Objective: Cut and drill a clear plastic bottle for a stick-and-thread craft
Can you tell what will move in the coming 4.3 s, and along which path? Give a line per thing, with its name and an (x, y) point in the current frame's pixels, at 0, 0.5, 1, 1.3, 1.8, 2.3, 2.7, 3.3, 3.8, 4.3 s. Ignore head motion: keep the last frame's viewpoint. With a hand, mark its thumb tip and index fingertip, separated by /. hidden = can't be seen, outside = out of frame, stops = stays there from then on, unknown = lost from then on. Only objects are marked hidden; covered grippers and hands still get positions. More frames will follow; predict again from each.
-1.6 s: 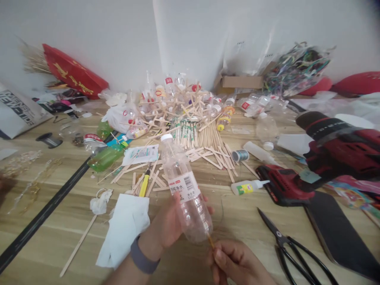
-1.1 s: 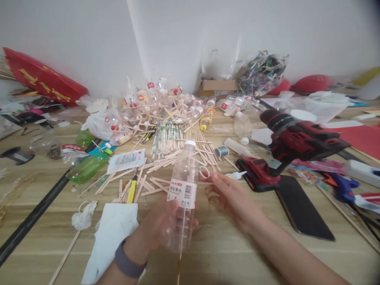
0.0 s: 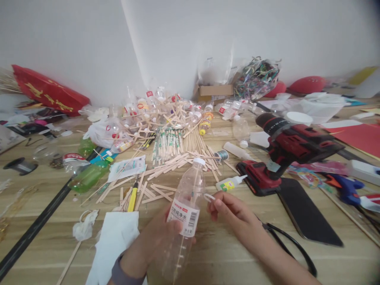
clear plastic bottle with wooden stick rotor: (183, 220) (181, 219) (179, 219) (182, 222) (183, 224) (184, 224) (184, 228) (182, 225) (183, 227) (185, 228)
white plastic ring on thread: (210, 198) (211, 200) (215, 199) (208, 200) (214, 202) (211, 200) (213, 212) (212, 204) (217, 214) (211, 210)
left hand: (183, 221)/(195, 205) (180, 224)/(194, 208) (176, 219)/(190, 201) (177, 225)/(194, 207) (179, 227)/(195, 207) (180, 227)/(195, 207) (179, 239)/(198, 215) (180, 230)/(195, 211) (181, 232)/(195, 211) (184, 234)/(197, 212)
right hand: (214, 198)/(212, 214) (215, 198)/(214, 216) (219, 200)/(219, 216) (221, 189)/(215, 167) (222, 184)/(214, 172) (223, 182)/(220, 167) (214, 188)/(205, 186) (216, 194)/(211, 204) (210, 211)/(209, 202) (220, 180)/(220, 165)

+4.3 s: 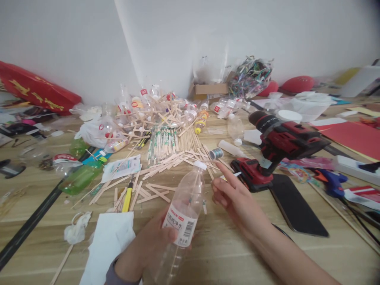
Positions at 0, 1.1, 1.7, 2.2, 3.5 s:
clear plastic bottle with wooden stick rotor: (179, 226) (179, 227) (167, 222) (171, 229) (163, 222)
white plastic ring on thread: (205, 207) (204, 214) (206, 209) (205, 211) (316, 204)
left hand: (178, 232)/(192, 210) (181, 228)/(192, 214) (176, 207)/(177, 191) (180, 216)/(181, 196) (173, 205)/(171, 190)
right hand: (213, 178)/(215, 163) (203, 206)/(206, 220) (211, 211)/(208, 225) (209, 211)/(212, 229) (336, 202)/(327, 232)

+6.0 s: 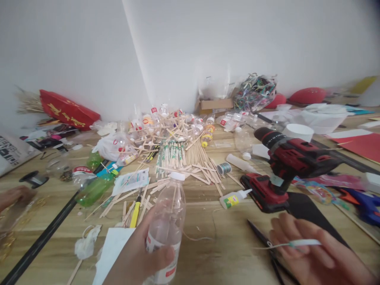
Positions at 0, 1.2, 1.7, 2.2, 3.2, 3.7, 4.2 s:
clear plastic bottle with wooden stick rotor: (166, 236) (174, 246) (166, 238) (169, 239) (179, 247) (168, 239) (171, 240)
white plastic ring on thread: hidden (234, 238) (270, 240) (315, 243) (214, 231) (270, 230) (310, 232)
left hand: (172, 242)/(165, 201) (188, 238)/(183, 205) (176, 222)/(169, 199) (181, 227)/(176, 202) (192, 244)/(185, 209) (180, 227)/(173, 204) (183, 227)/(176, 203)

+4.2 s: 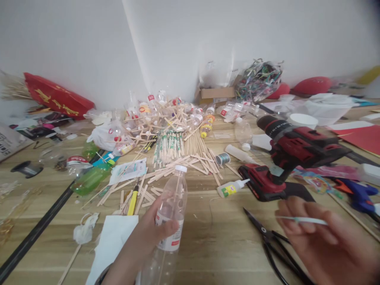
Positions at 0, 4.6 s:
clear plastic bottle with wooden stick rotor: (168, 228) (166, 217)
white plastic ring on thread: (311, 221) (266, 225)
left hand: (180, 216)/(174, 193) (169, 234)/(158, 191)
right hand: (325, 212)/(329, 242) (265, 207)/(273, 238)

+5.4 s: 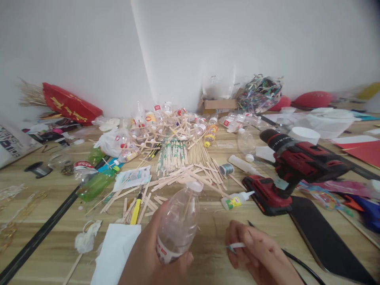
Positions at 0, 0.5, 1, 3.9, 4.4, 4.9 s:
clear plastic bottle with wooden stick rotor: (177, 230) (168, 227) (149, 236) (173, 228) stops
left hand: (181, 247)/(171, 201) (178, 234)/(163, 198) (135, 226)/(171, 209) (165, 216)/(168, 203) (163, 213)/(172, 204) (167, 210)/(172, 203)

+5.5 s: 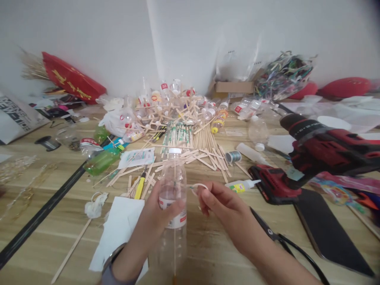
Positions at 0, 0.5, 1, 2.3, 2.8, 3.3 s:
clear plastic bottle with wooden stick rotor: (173, 211) (167, 212) (163, 214) (179, 220) (164, 216) (163, 217)
white plastic ring on thread: (199, 189) (258, 210) (322, 225) (213, 215) (278, 228) hidden
left hand: (185, 197)/(174, 180) (181, 199)/(171, 182) (176, 211)/(165, 185) (195, 223)/(185, 193) (178, 207)/(169, 185) (177, 202)/(167, 184)
right hand: (200, 188)/(205, 206) (265, 203)/(264, 231) (325, 212)/(325, 248) (219, 204)/(225, 236) (280, 221)/(283, 250) unknown

